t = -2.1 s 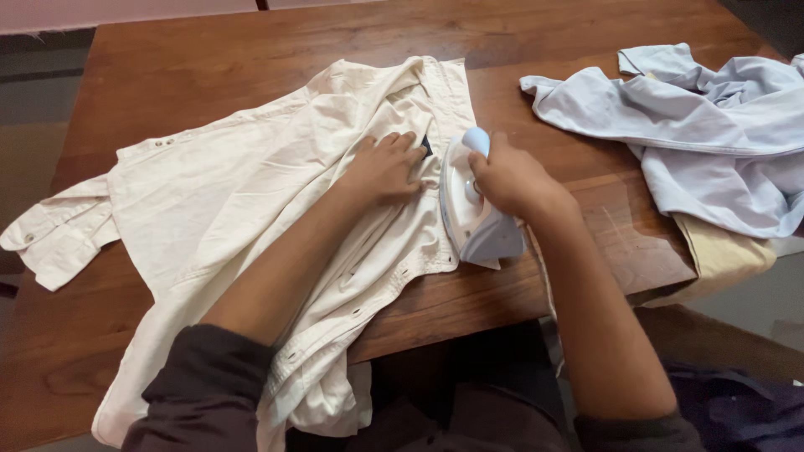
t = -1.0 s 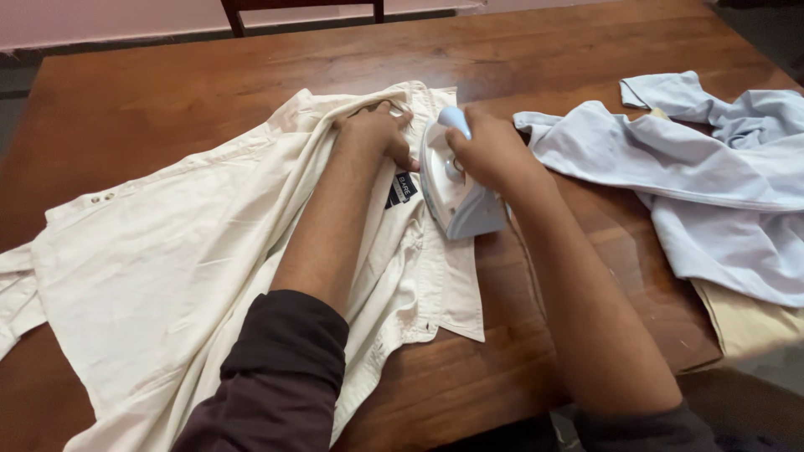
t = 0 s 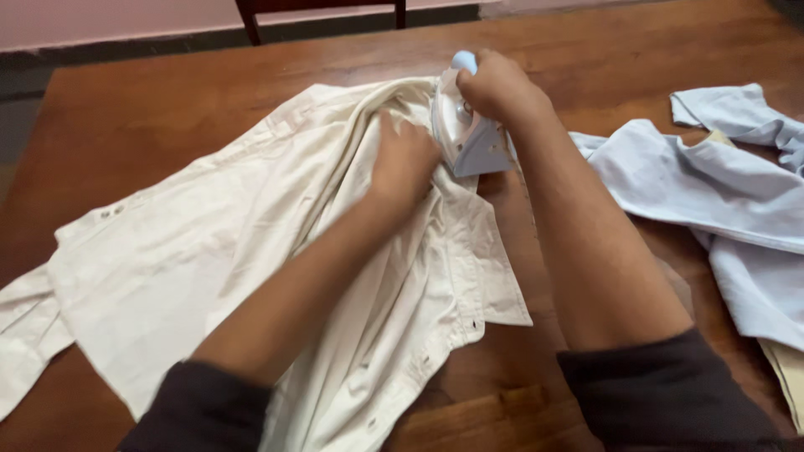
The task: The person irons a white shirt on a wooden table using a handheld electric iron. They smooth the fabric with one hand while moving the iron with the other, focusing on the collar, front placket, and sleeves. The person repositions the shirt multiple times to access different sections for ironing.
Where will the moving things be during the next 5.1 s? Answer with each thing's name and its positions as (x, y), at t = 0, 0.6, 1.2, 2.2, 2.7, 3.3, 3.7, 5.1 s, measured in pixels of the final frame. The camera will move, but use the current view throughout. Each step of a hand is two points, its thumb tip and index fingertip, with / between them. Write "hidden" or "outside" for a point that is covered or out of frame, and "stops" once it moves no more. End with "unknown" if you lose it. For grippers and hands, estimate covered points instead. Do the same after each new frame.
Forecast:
white and blue electric iron: (467, 126) (473, 158) (473, 211) (456, 328) (469, 215) (468, 149) (470, 135) (481, 351)
white button-up shirt: (264, 257) (277, 266) (275, 277) (251, 299) stops
left hand: (425, 162)/(421, 153) (440, 366)/(441, 355) (406, 364)/(413, 363) (402, 360)/(406, 313) (414, 376)/(422, 335) (442, 196)/(426, 153) (434, 200)/(426, 153) (420, 206)/(416, 190)
right hand: (465, 72)/(476, 61) (469, 105)/(476, 96) (474, 158)/(495, 134) (452, 267)/(478, 250) (472, 162)/(488, 152) (467, 100)/(478, 77) (464, 86)/(475, 64) (477, 299)/(491, 253)

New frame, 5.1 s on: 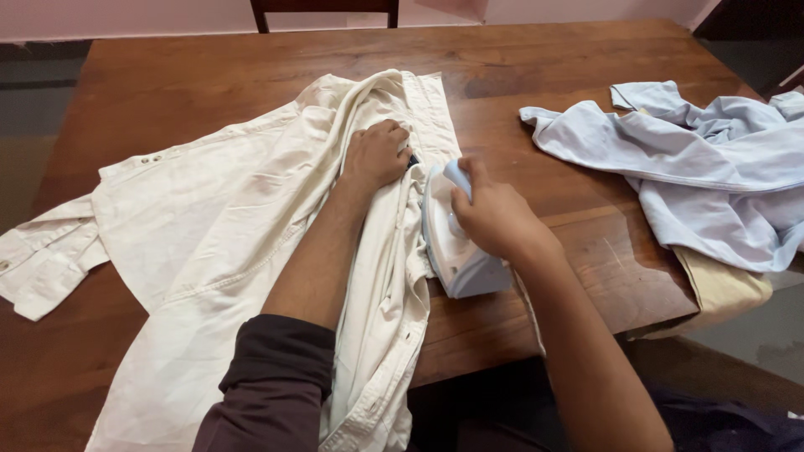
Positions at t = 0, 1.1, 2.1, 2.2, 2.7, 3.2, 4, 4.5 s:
white and blue electric iron: (459, 236) (443, 121) (430, 102) (433, 111) (455, 202) (475, 258) (454, 170) (438, 123)
left hand: (410, 149)/(407, 138) (407, 152)/(402, 127) (405, 149)/(399, 131) (405, 147)/(400, 127) (405, 162)/(405, 148) (436, 305)/(431, 266) (411, 157)/(407, 146) (403, 121)/(402, 107)
right hand: (456, 192)/(465, 166) (435, 81)/(436, 60) (430, 58)/(430, 48) (429, 65)/(434, 53) (454, 159)/(458, 131) (471, 217)/(475, 184) (448, 129)/(451, 101) (436, 83)/(436, 61)

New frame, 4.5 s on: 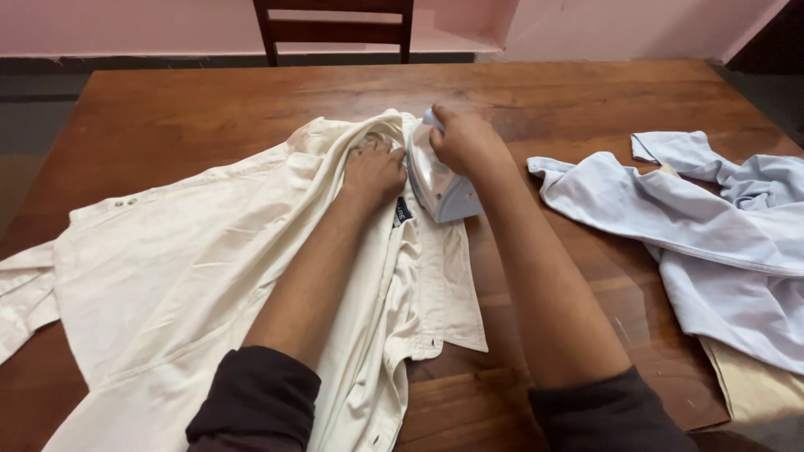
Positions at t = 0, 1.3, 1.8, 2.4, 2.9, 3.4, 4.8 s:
white and blue electric iron: (438, 173) (444, 201) (452, 262) (466, 332) (460, 310) (447, 222) (432, 150)
left hand: (401, 168)/(402, 151) (397, 177)/(400, 171) (412, 273)/(405, 248) (415, 280)/(406, 241) (414, 279)/(418, 246) (414, 277)/(411, 242) (388, 176)/(385, 162)
right hand: (436, 132)/(438, 107) (439, 158)/(442, 137) (450, 218)/(457, 185) (461, 282)/(470, 241) (459, 264)/(465, 224) (443, 180)/(448, 155) (427, 111)/(430, 87)

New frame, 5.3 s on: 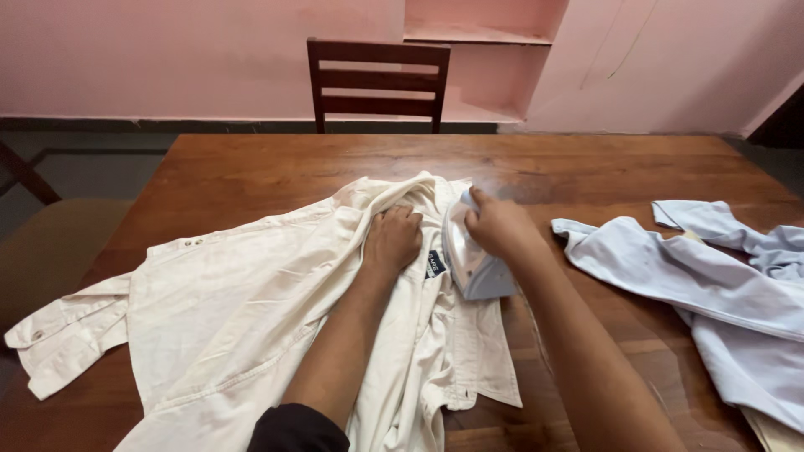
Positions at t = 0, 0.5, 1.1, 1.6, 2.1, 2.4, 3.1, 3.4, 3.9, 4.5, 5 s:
white and blue electric iron: (475, 249) (482, 323) (493, 375) (484, 343) (478, 283) (472, 254) (460, 216) (462, 214) (473, 256) (491, 348) (499, 391)
left hand: (417, 227)/(417, 224) (415, 253)/(415, 251) (423, 289)/(415, 272) (435, 301)/(427, 275) (438, 312)/(430, 282) (436, 277)/(424, 266) (427, 269)/(419, 256) (429, 269)/(422, 255) (428, 267)/(420, 258) (428, 265)/(418, 260) (437, 296)/(437, 281)
right hand: (471, 212)/(475, 187) (476, 277)/(480, 244) (486, 326)/(492, 285) (481, 296)/(486, 259) (473, 243)/(479, 217) (468, 216)/(472, 191) (456, 184)/(458, 164) (457, 181)/(460, 161) (468, 218)/(472, 195) (490, 301)/(496, 263) (493, 345)/(503, 304)

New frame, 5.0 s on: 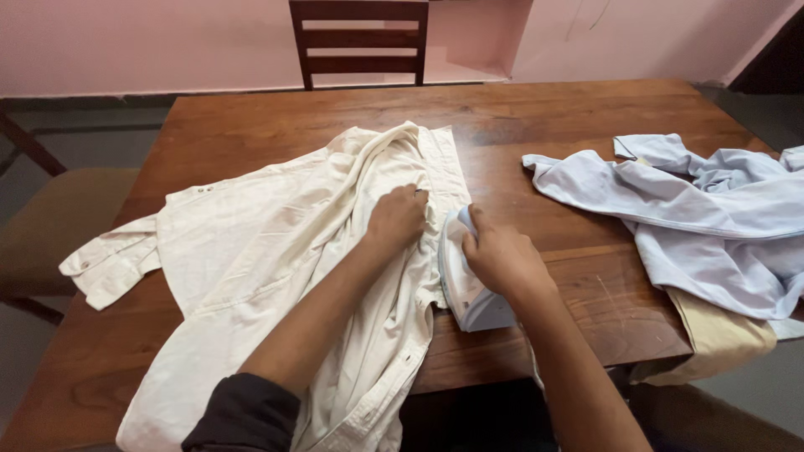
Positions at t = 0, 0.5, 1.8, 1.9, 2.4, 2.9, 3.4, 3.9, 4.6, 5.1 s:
white and blue electric iron: (472, 274) (468, 246) (445, 154) (451, 164) (461, 208) (492, 297) (532, 264) (523, 205) (507, 155) (524, 134)
left hand: (422, 214)/(422, 202) (427, 217)/(424, 202) (413, 168)/(404, 150) (415, 165)/(408, 148) (424, 200)/(419, 193) (426, 276)/(419, 248) (429, 274)/(423, 251) (426, 272)/(424, 250) stops
right hand: (466, 236)/(475, 207) (464, 208)/(471, 181) (443, 117)/(446, 101) (448, 127)/(451, 110) (456, 172)/(461, 147) (490, 259)/(495, 231) (532, 228)/(540, 202) (521, 165)/(530, 145) (516, 132)/(529, 106) (534, 150)/(560, 130)

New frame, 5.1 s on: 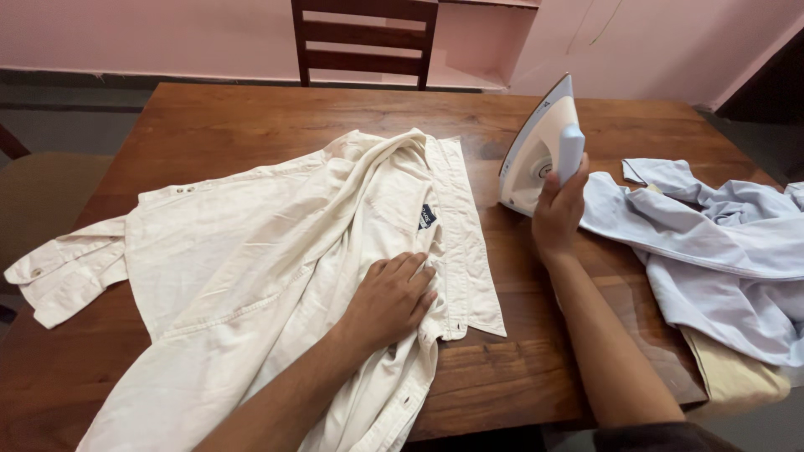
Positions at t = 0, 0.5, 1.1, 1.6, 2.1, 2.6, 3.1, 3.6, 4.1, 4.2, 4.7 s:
white and blue electric iron: (543, 153) (555, 179) stops
white button-up shirt: (283, 282) (283, 282) (292, 284) (275, 307) (238, 336) (175, 316) (41, 299) (254, 195) (253, 272) (252, 276) (251, 283)
left hand: (433, 293)/(430, 270) (431, 294)/(432, 271) (460, 325)/(459, 313) (422, 317)/(421, 304) (128, 222)/(125, 201) (54, 76)/(45, 60) (203, 33)/(209, 36) outside/(345, 7) (405, 80)/(408, 88) (405, 99)/(408, 102) (405, 134)/(404, 136)
right hand: (552, 171)/(580, 151) (545, 206)/(572, 200) (555, 214)/(596, 195) (430, 303)/(426, 253) (400, 361)/(355, 323) (325, 442)/(291, 395) outside/(96, 386) (394, 298)/(365, 225) (456, 298)/(452, 261) (457, 298)/(464, 259) (472, 302)/(468, 277)

